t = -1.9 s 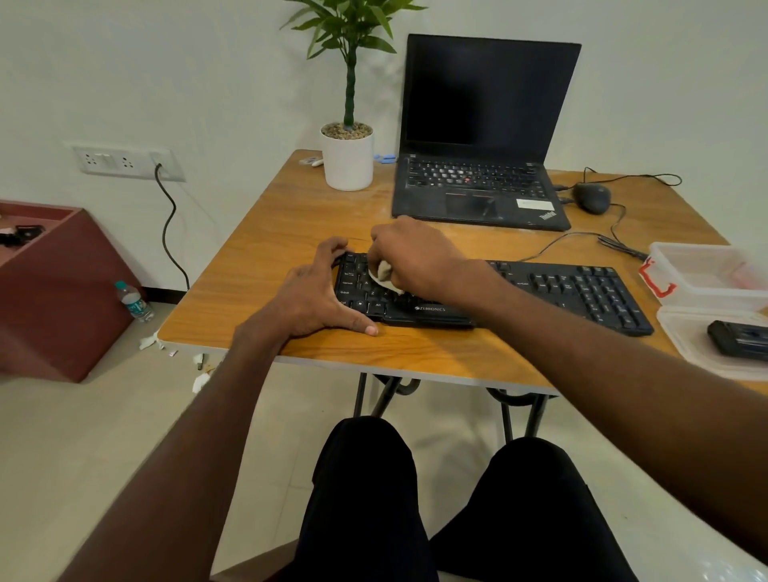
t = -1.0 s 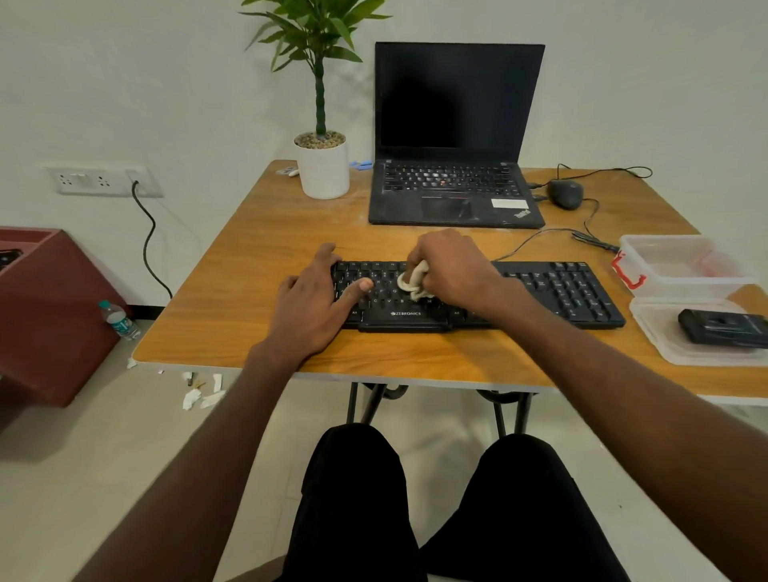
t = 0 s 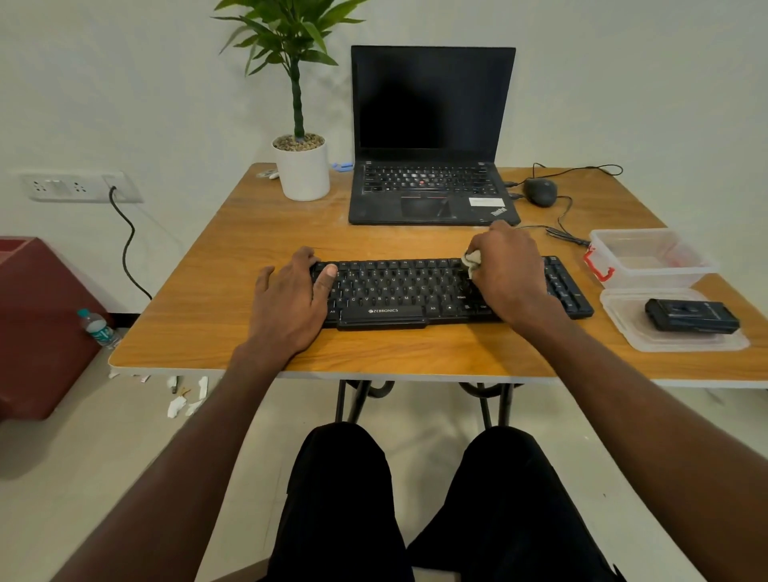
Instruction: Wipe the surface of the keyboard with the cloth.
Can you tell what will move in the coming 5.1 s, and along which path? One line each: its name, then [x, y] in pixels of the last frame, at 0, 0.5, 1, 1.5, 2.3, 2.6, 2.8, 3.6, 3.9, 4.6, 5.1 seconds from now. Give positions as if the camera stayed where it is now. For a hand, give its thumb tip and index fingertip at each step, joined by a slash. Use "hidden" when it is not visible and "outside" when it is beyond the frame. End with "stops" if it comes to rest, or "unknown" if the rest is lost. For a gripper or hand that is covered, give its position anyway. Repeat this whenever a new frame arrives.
small cream cloth: [472, 260] [468, 272] [426, 277] [377, 281] [310, 288] [316, 283] [368, 292] [376, 291] [349, 280] [372, 289] [403, 286]
left hand: [328, 263]/[315, 258] [334, 265]/[313, 260] [331, 265]/[314, 261] [328, 330]/[294, 243] [330, 333]/[298, 252] [331, 331]/[301, 254] [330, 332]/[301, 257] [328, 331]/[304, 258] [330, 332]/[304, 260] [331, 331]/[306, 260] [373, 322]/[332, 242]
right hand: [478, 269]/[473, 252] [480, 286]/[476, 270] [468, 294]/[472, 282] [375, 276]/[360, 260] [302, 298]/[300, 285] [317, 290]/[304, 278] [356, 291]/[348, 276] [366, 287]/[363, 269] [344, 285]/[339, 272] [370, 291]/[361, 281] [408, 289]/[400, 276]

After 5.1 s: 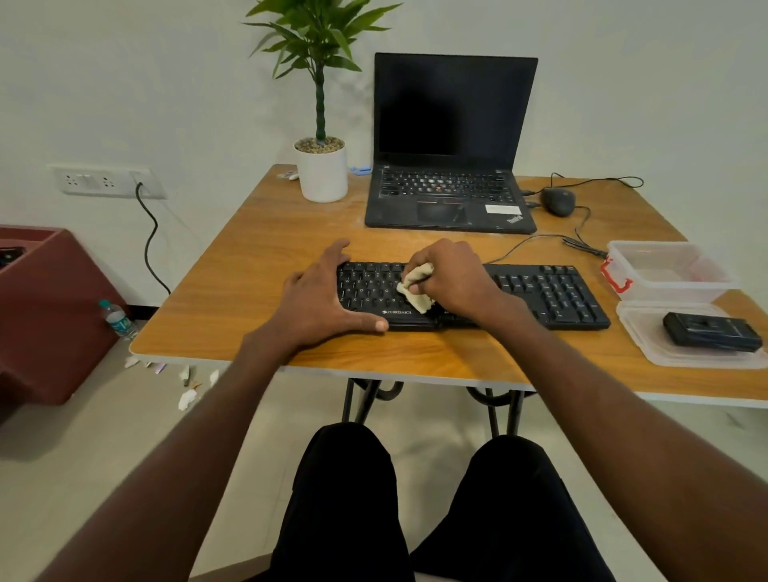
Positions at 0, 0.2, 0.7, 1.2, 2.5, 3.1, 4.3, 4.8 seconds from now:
small cream cloth: [416, 288] [474, 282] [488, 286] [380, 283] [369, 296] [390, 292] [489, 303] [461, 289]
left hand: [385, 322]/[347, 242] [384, 321]/[348, 248] [384, 321]/[347, 252] [351, 329]/[335, 243] [334, 336]/[319, 254] [343, 329]/[322, 250] [393, 330]/[368, 249] [395, 335]/[369, 256]
right hand: [421, 291]/[413, 279] [477, 285]/[467, 275] [491, 286]/[482, 276] [380, 290]/[372, 283] [375, 302]/[361, 296] [393, 295]/[380, 291] [493, 294]/[485, 283] [470, 298]/[470, 291]

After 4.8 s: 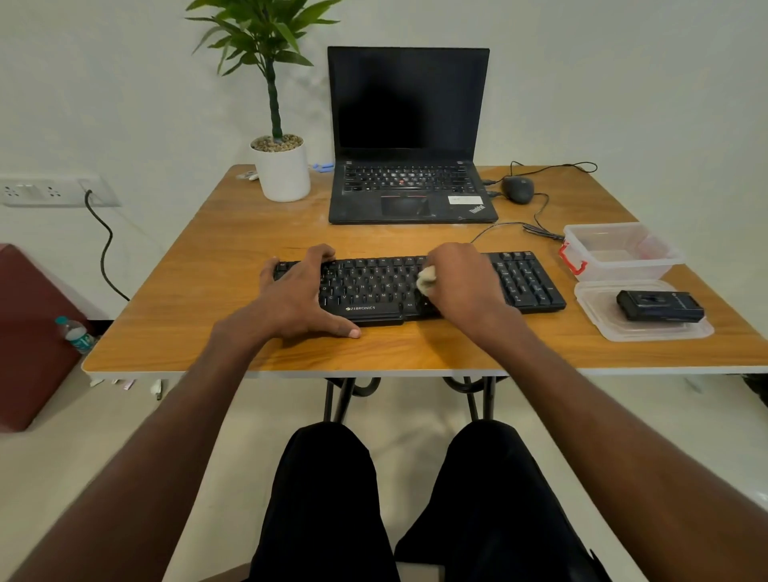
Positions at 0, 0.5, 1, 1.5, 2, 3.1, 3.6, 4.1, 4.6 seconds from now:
small cream cloth: [426, 281] [351, 281] [296, 301] [295, 304] [306, 309] [370, 320] [462, 300] [401, 322] [444, 299]
left hand: [364, 331]/[334, 253] [299, 347]/[284, 256] [295, 336]/[277, 253] [296, 337]/[279, 255] [297, 338]/[280, 256] [362, 335]/[336, 243] [367, 335]/[345, 259] [369, 340]/[343, 262] [394, 320]/[362, 254]
right hand: [436, 289]/[435, 282] [338, 295]/[338, 274] [301, 304]/[279, 296] [305, 312]/[286, 304] [325, 318]/[303, 307] [383, 338]/[362, 314] [455, 333]/[456, 295] [396, 352]/[396, 311] [454, 311]/[444, 280]

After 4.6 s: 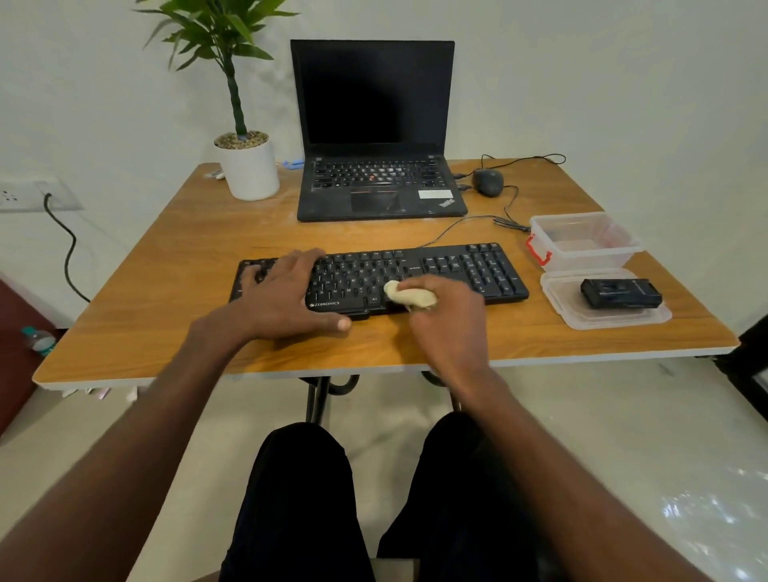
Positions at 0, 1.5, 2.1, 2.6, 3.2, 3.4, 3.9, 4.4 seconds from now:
small cream cloth: [408, 295] [430, 252] [409, 254] [420, 249] [408, 271] [405, 277] [362, 278] [353, 274]
left hand: [358, 317]/[328, 252] [387, 273]/[378, 264] [383, 274]/[378, 264] [380, 274]/[368, 252] [375, 270]/[365, 251] [375, 272]/[365, 248] [263, 253]/[263, 266] [242, 254]/[253, 274]
right hand: [418, 307]/[407, 276] [432, 259]/[429, 250] [411, 263]/[400, 255] [424, 251]/[421, 241] [407, 283]/[399, 269] [406, 286]/[395, 277] [361, 295]/[357, 282] [362, 263]/[358, 257]

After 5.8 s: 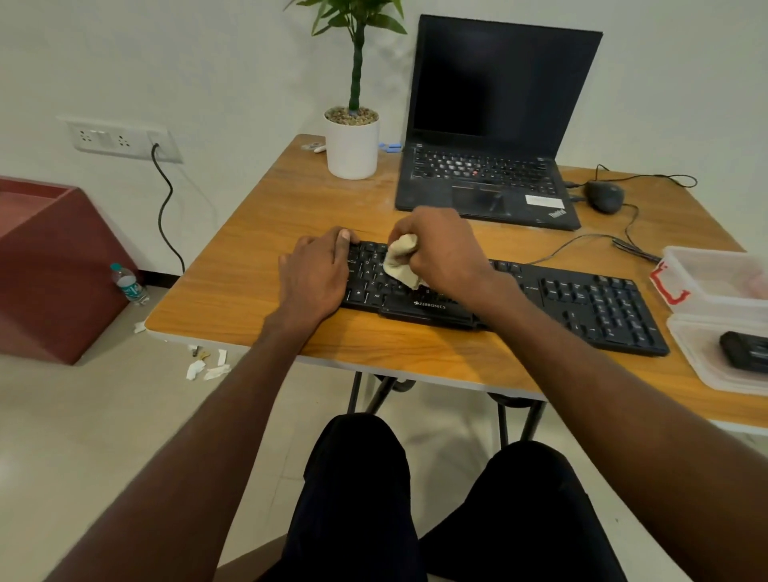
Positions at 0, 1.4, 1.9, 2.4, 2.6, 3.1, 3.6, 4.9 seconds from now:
small cream cloth: [402, 260] [541, 274] [519, 264] [552, 268] [538, 279] [522, 268] [536, 286] [554, 322]
left hand: [341, 229]/[354, 241] [463, 269]/[443, 262] [488, 282]/[473, 253] [486, 283]/[471, 257] [483, 283]/[470, 259] [483, 283]/[469, 263] [485, 283]/[473, 266] [484, 282]/[473, 270]
right hand: [404, 265]/[387, 257] [542, 289]/[533, 262] [523, 274]/[505, 256] [547, 272]/[538, 254] [538, 277]/[540, 264] [519, 274]/[524, 259] [534, 286]/[527, 267] [561, 331]/[537, 312]

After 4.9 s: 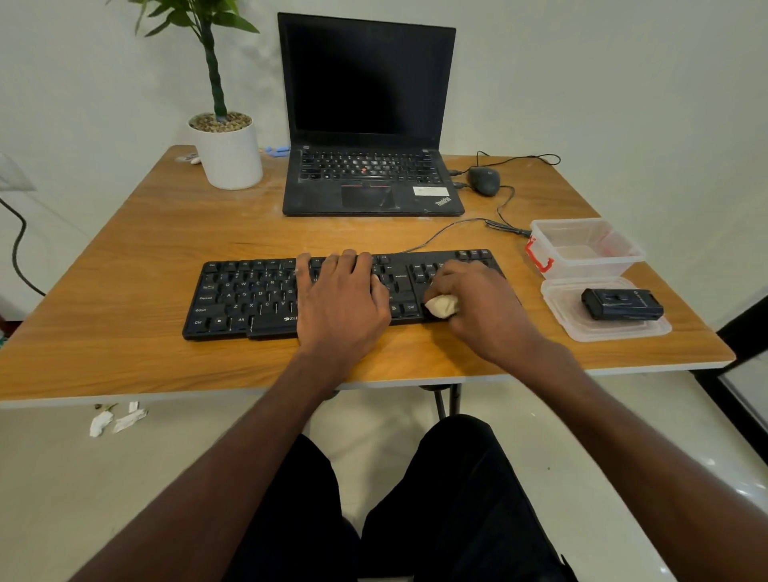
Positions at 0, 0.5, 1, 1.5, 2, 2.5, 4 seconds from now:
small cream cloth: [442, 306] [463, 319] [497, 302] [461, 247] [474, 273] [458, 266] [477, 244]
left hand: [373, 278]/[365, 267] [374, 278]/[365, 269] [373, 279]/[364, 265] [436, 265]/[418, 251] [427, 270]/[412, 260] stops
right hand: [449, 314]/[425, 299] [469, 331]/[453, 309] [498, 311]/[492, 286] [464, 262]/[454, 246] [477, 287]/[479, 272] [466, 284]/[451, 271] [481, 249]/[472, 235]

